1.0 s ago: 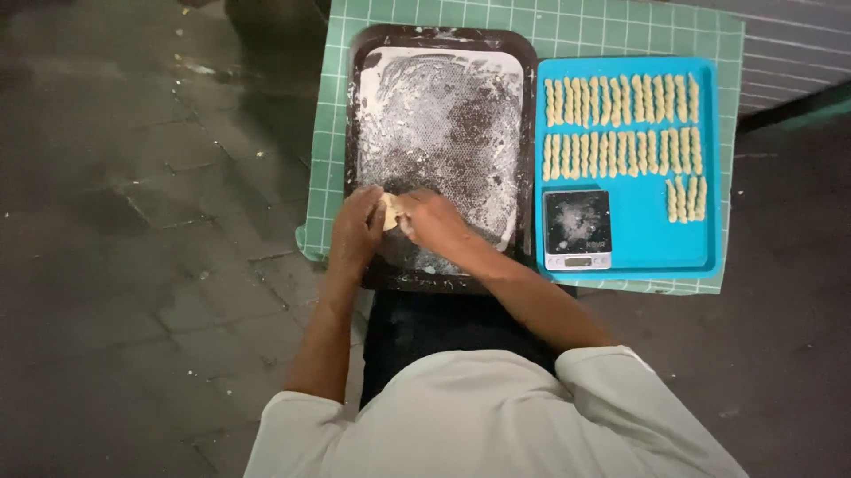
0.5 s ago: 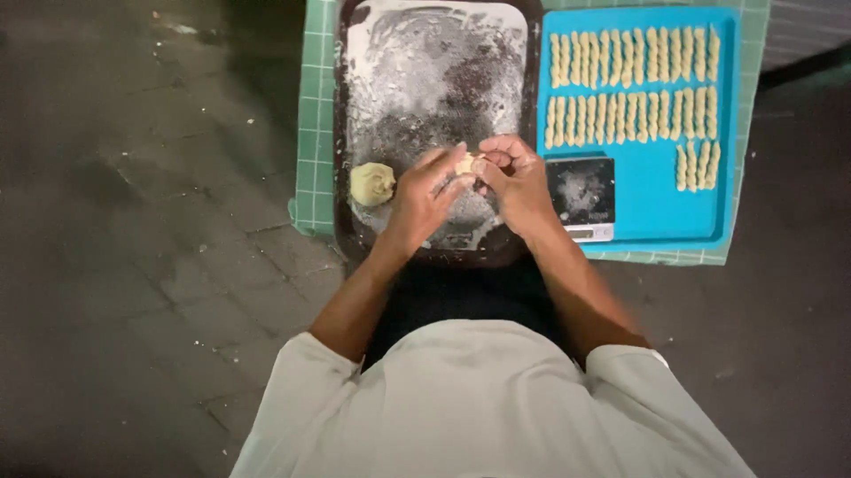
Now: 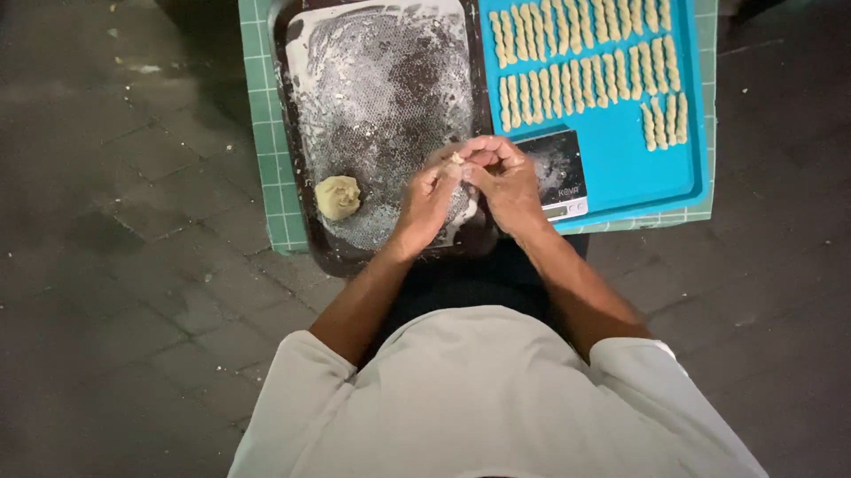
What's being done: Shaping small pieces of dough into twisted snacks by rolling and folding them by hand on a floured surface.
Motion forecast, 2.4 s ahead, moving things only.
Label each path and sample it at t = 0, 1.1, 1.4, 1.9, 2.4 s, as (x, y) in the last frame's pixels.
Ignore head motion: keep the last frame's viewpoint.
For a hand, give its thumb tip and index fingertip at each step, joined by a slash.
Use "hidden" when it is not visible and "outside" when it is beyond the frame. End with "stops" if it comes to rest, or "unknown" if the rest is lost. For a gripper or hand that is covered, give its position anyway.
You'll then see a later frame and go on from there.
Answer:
small dough piece: (456, 159) (371, 173) (405, 166) (434, 176) (431, 169)
left hand: (456, 169)/(469, 152) (351, 171)/(355, 164) (408, 171)/(404, 158) (429, 172)/(430, 169) (426, 166)/(433, 167)
right hand: (463, 164)/(471, 145) (380, 168)/(373, 159) (410, 157)/(407, 142) (444, 180)/(437, 161) (436, 161)/(442, 158)

